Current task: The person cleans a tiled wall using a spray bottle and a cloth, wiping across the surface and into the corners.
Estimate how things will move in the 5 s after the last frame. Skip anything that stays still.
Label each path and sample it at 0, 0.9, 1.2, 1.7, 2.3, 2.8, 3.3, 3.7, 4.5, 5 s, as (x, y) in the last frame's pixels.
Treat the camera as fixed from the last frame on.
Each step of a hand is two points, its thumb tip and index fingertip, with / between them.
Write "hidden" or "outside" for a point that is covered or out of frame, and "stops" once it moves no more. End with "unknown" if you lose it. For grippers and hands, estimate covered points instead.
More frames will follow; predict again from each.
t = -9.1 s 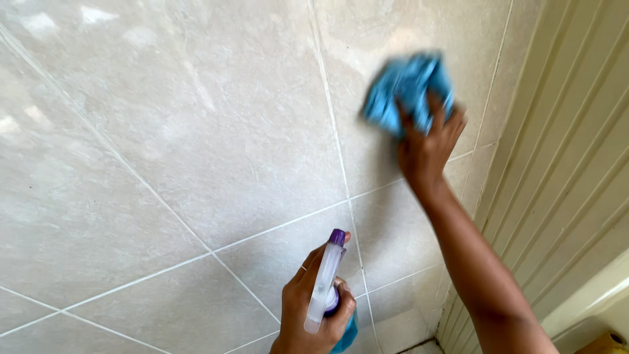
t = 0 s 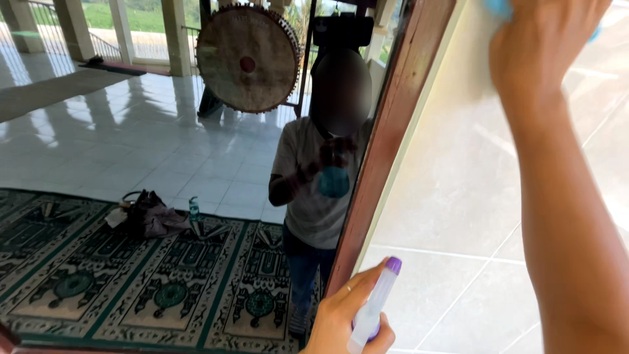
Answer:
blue spray bottle with purple nozzle: (371, 317) (352, 324) (386, 329) (406, 327) (396, 350) outside (367, 351) outside outside outside
blue cleaning cloth: (501, 8) (538, 114) (460, 191) (445, 269) (448, 278) (422, 280) (469, 253) (458, 298) (583, 294) (552, 352)
left hand: (378, 322)/(386, 268) (367, 321)/(369, 272) (399, 325)/(401, 276) (418, 327)/(417, 278) (407, 343)/(402, 296) outside/(393, 318) (374, 348)/(371, 323) outside/(384, 333) outside/(409, 343) outside
right hand: (547, 29)/(532, 7) (514, 169)/(536, 143) (466, 212)/(469, 190) (444, 283)/(428, 271) (448, 287)/(435, 277) (427, 299)/(423, 287) (461, 274)/(457, 260) (464, 312)/(465, 304) (560, 325)/(553, 299) outside

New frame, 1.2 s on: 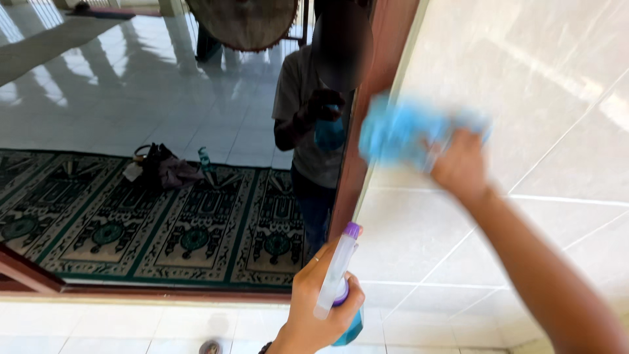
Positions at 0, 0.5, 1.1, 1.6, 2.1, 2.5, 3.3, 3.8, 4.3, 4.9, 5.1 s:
blue spray bottle with purple nozzle: (340, 286) (362, 280) (354, 300) (344, 306) (334, 297) (344, 304) (362, 309) (365, 316) (359, 327) (340, 325) (327, 329)
blue cleaning cloth: (413, 134) (402, 212) (406, 219) (382, 225) (424, 193) (415, 235) (520, 217) (493, 268) (496, 295) (464, 314) (467, 311)
left hand: (353, 280)/(352, 232) (373, 276)/(370, 230) (364, 292)/(357, 249) (355, 304)/(353, 267) (340, 293)/(336, 271) (352, 302)/(348, 279) (373, 309)/(371, 284) (376, 315)/(377, 292) (370, 326)/(371, 302) (349, 322)/(347, 296) (336, 327)/(334, 300)
right hand: (420, 154)/(422, 132) (402, 225)/(386, 216) (406, 227)/(394, 221) (388, 241)/(383, 231) (417, 214)/(413, 201) (421, 246)/(422, 239) (501, 245)/(496, 225) (472, 276)/(493, 275) (478, 304)/(486, 298) (453, 321)/(462, 311) (450, 320)/(462, 309)

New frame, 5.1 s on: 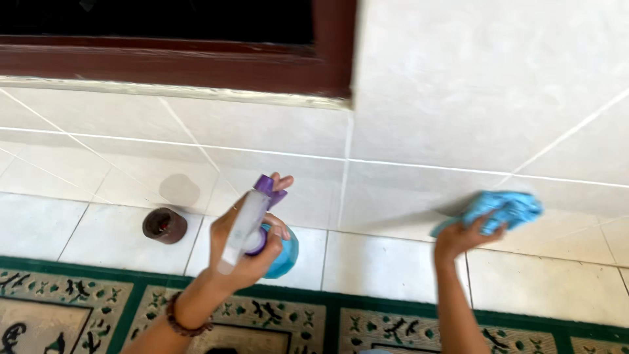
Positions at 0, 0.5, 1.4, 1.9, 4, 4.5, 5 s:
blue spray bottle with purple nozzle: (258, 236) (278, 249) (252, 198) (257, 185) (200, 170) (218, 179) (220, 190)
blue cleaning cloth: (499, 210) (457, 126) (429, 218) (407, 201) (384, 70) (250, 137) (242, 137)
left hand: (280, 233)/(274, 177) (294, 254)/(302, 207) (264, 198)/(256, 161) (269, 184)/(260, 159) (215, 164)/(196, 131) (233, 176)/(213, 145) (231, 186)/(213, 160)
right hand: (468, 224)/(493, 207) (433, 146)/(432, 126) (423, 230)/(432, 210) (398, 215)/(414, 193) (371, 85)/(379, 68) (262, 147)/(248, 133) (254, 152)/(242, 138)

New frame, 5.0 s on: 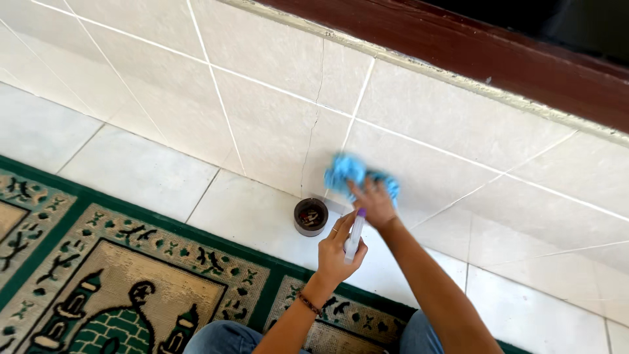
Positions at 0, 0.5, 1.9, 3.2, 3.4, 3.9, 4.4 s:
blue spray bottle with purple nozzle: (352, 241) (353, 242) (364, 251) (369, 267) (366, 267) (362, 266) (360, 274)
blue cleaning cloth: (356, 178) (364, 86) (396, 156) (400, 183) (446, 209) (395, 210) (472, 256)
left hand: (361, 239)/(356, 210) (361, 237)/(357, 208) (371, 247)/(374, 219) (377, 261)/(378, 232) (375, 260)/(376, 232) (369, 261)/(371, 234) (367, 265)/(369, 238)
right hand: (362, 196)/(357, 180) (379, 112)/(361, 91) (396, 174)/(399, 166) (398, 203)/(392, 190) (445, 222)/(455, 210) (395, 229)/(384, 213) (452, 261)/(468, 248)

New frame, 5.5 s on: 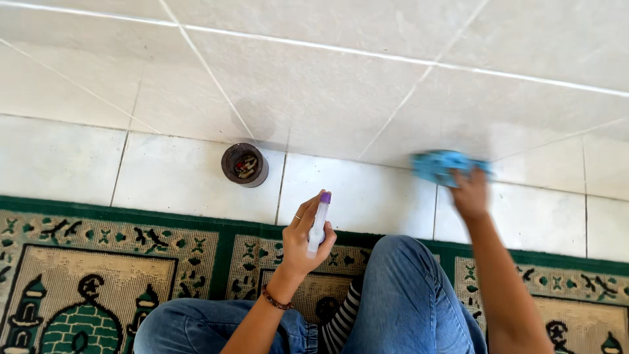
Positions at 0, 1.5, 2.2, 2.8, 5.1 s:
blue spray bottle with purple nozzle: (318, 230) (319, 231) (292, 226) (266, 222) (333, 209)
blue cleaning cloth: (448, 167) (475, 171) (479, 110) (415, 146) (359, 33)
left hand: (327, 221)/(323, 192) (326, 220)/(321, 193) (300, 214)/(294, 187) (277, 215)/(262, 185) (342, 202)/(337, 165)
right hand: (444, 178)/(447, 161) (461, 191)/(477, 166) (443, 119)/(475, 111) (411, 160)/(397, 150) (366, 72)/(377, 52)

